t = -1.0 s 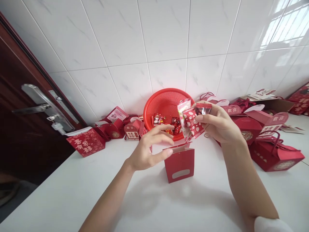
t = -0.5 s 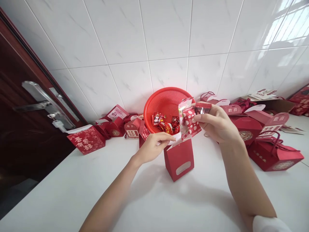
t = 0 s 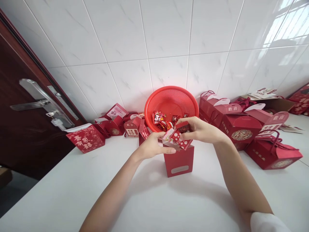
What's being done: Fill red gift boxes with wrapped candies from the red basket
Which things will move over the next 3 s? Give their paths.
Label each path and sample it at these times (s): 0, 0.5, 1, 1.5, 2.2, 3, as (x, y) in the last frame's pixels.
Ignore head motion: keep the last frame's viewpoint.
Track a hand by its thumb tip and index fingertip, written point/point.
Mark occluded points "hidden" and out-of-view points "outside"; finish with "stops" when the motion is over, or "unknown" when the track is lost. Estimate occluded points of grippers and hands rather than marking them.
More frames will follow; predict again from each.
plain red gift box with oval window: (179, 160) (179, 160) (179, 160) (179, 161) (179, 159) (178, 152)
left hand: (178, 152)/(177, 141) (177, 152)/(177, 142) (177, 153)/(178, 139) (177, 154)/(179, 140) (172, 148)/(178, 134) (173, 139)/(174, 139)
right hand: (179, 138)/(173, 133) (177, 137)/(172, 134) (178, 141)/(172, 135) (176, 152)/(172, 146) (184, 135)/(175, 124) (182, 136)/(180, 138)

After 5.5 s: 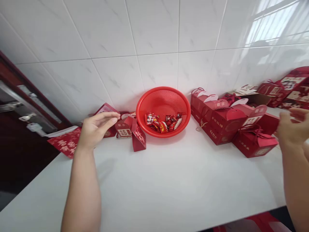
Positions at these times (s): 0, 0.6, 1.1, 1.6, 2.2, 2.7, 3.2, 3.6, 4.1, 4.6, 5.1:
red floral gift box with gold characters: (67, 142) (67, 142) (80, 137) (93, 133) (167, 162) stops
left hand: (119, 119)/(118, 116) (92, 121)/(89, 114) unknown
right hand: (277, 114)/(285, 113) (158, 229)/(151, 210) outside/(138, 227) outside/(139, 227) (193, 175)/(186, 184) (173, 137)/(165, 121) (173, 133)/(165, 129) (174, 125)/(166, 125) (176, 117)/(170, 114) (183, 115)/(179, 114) (181, 113)/(177, 113)

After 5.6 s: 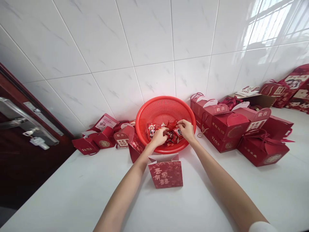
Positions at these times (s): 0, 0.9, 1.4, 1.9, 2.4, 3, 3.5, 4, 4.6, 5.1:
bunch of red and gold candy packets: (178, 131) (176, 127) (177, 129) (176, 126) (178, 125) (178, 122) (185, 120) (185, 118) (188, 118) (193, 120)
left hand: (165, 136)/(169, 129) (166, 132)/(168, 131) (169, 146)/(165, 131) (166, 144)/(165, 144) (161, 133)/(161, 127) (164, 128)/(164, 129) (176, 130)/(179, 126) (176, 131)/(180, 129) (178, 132)/(177, 133) (177, 128)/(178, 123)
right hand: (179, 124)/(177, 125) (174, 121)/(174, 124) (174, 121)/(176, 126) (175, 119)/(176, 124) (177, 119)/(177, 123) (177, 116)/(177, 119) (186, 116)/(184, 117) (186, 115)/(184, 117) (190, 114)/(188, 117) (194, 116)/(192, 118)

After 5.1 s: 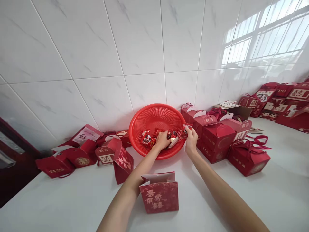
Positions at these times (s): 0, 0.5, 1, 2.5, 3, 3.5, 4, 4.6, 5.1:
bunch of red and gold candy packets: (185, 131) (178, 130) (174, 131) (171, 132) (170, 134) (170, 134) (170, 132) (169, 132) (165, 133)
left hand: (169, 139)/(170, 134) (172, 145)/(173, 142) (173, 144)/(172, 148) (150, 138)/(149, 132) (155, 140)/(155, 137) (158, 142)/(157, 142) (148, 135)/(147, 131) (159, 145)/(160, 138) (155, 135)/(152, 131)
right hand: (186, 127)/(184, 129) (178, 125)/(177, 129) (173, 126)/(173, 131) (172, 128)/(171, 132) (171, 129)/(171, 133) (171, 129)/(171, 133) (170, 128)/(170, 131) (169, 128)/(169, 131) (164, 129)/(163, 132)

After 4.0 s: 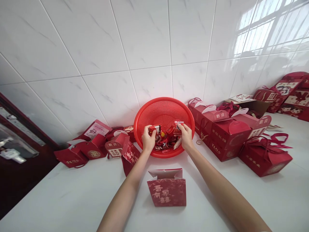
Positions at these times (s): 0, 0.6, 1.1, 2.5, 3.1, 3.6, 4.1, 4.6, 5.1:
bunch of red and gold candy packets: (177, 128) (176, 128) (172, 129) (167, 132) (173, 124) (177, 126) (185, 123) (188, 120) (196, 117)
left hand: (154, 130)/(153, 126) (165, 141)/(166, 134) (161, 130)/(158, 127) (169, 138)/(167, 134) (156, 146)/(158, 146) (166, 153)/(170, 155) (165, 153)/(166, 153) (162, 140)/(160, 132) (162, 157)/(165, 158)
right hand: (177, 123)/(176, 126) (176, 123)/(176, 127) (170, 125)/(170, 127) (167, 129)/(169, 131) (175, 118)/(175, 121) (179, 121)/(178, 123) (188, 117)/(186, 120) (193, 114)/(191, 118) (199, 111)/(198, 115)

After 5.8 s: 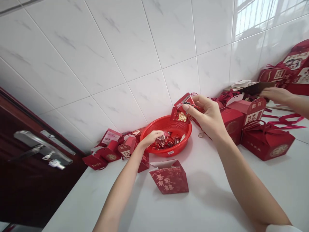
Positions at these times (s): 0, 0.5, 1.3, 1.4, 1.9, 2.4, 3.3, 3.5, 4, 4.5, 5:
bunch of red and gold candy packets: (182, 110) (181, 110) (181, 111) (181, 112) (174, 118) (166, 128) (157, 142) (156, 151) (158, 155) hidden hidden
small orange-red wrapped candy: hidden hidden (166, 144) (166, 139) (159, 141) (156, 168) hidden hidden hidden hidden hidden
left hand: (164, 133)/(165, 140) (168, 153)/(171, 154) (165, 147)/(169, 145) (165, 143)/(168, 139) (158, 141)/(159, 138) (155, 169)/(159, 168) (159, 166)/(164, 160) (161, 171)/(163, 161) (161, 172)/(158, 168) (160, 175)/(164, 163) (160, 172)/(165, 155)
right hand: (182, 105)/(184, 107) (182, 105)/(184, 108) (181, 107)/(185, 110) (180, 108)/(185, 111) (173, 116)/(178, 118) (164, 125)/(169, 125) (157, 141)/(160, 139) (156, 149)/(160, 149) (159, 154)/(163, 155) (163, 167)/(158, 170) (174, 162)/(168, 147)

